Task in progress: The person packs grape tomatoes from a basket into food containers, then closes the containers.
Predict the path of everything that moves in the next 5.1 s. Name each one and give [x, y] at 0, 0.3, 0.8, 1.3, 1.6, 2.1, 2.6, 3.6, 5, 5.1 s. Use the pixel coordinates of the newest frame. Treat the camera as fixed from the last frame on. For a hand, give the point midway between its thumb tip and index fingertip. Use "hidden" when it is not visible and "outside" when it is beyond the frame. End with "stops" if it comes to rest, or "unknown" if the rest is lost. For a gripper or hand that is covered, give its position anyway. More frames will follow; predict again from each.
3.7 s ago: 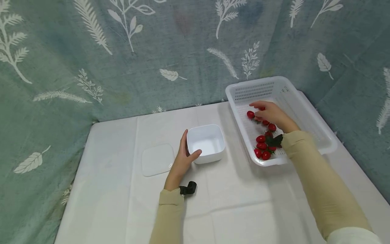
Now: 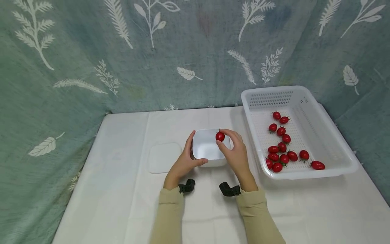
red grape tomato: [220, 136] [222, 138] [220, 144] [216, 149] [214, 153] stops
red grape tomato: [273, 127] [273, 127] [273, 127] [273, 127] [273, 127] [273, 127] [273, 127] [273, 128] [266, 131] [266, 129]
right hand: [210, 135] [212, 138] [213, 141] [212, 142] [211, 142] [221, 133] [258, 113] [262, 125] [254, 133] [254, 130]

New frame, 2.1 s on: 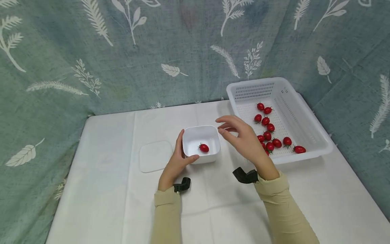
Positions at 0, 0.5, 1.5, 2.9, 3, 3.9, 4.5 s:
red grape tomato: [258, 119] [258, 119] [258, 119] [252, 123] [252, 121] [239, 118] [223, 128]
right hand: [210, 126] [243, 106] [248, 117] [241, 125] [241, 123] [231, 117] [215, 128]

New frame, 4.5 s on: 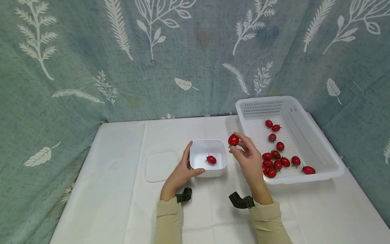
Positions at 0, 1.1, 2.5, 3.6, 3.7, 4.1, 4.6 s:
red grape tomato: [233, 140] [219, 150] [215, 154] stops
right hand: [225, 140] [212, 149] [213, 150] [217, 141] [220, 139] [229, 133] [250, 124]

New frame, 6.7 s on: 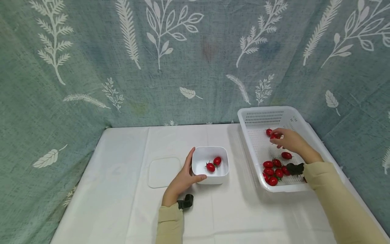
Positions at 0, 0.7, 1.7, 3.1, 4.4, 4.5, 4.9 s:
red grape tomato: [275, 137] [262, 138] [234, 152] [215, 175] stops
right hand: [262, 138] [251, 137] [225, 150] [213, 160] [218, 158] [221, 157] [239, 157]

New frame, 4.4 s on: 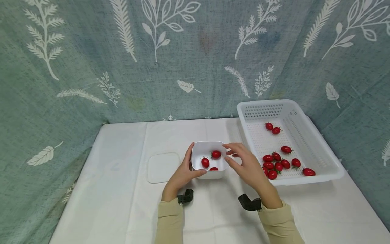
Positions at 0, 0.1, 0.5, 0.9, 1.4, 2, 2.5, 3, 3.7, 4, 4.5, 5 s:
red grape tomato: [286, 150] [286, 150] [286, 150] [286, 150] [286, 150] [286, 150] [283, 147] [275, 135] [243, 135] [231, 139] [216, 147] [211, 154]
right hand: [217, 152] [219, 152] [238, 152] [255, 148] [265, 142] [271, 148] [271, 152] [263, 136] [233, 135] [222, 139] [208, 147] [201, 154]

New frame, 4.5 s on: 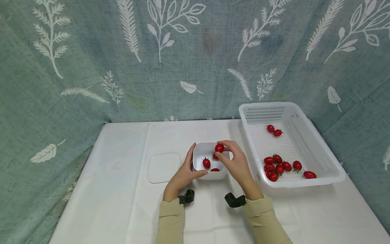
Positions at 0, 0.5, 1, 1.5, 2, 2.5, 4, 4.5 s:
red grape tomato: [219, 148] [213, 154] [201, 166] stops
right hand: [210, 147] [203, 154] [202, 157] [204, 156] [210, 151] [215, 147] [252, 129] [260, 140]

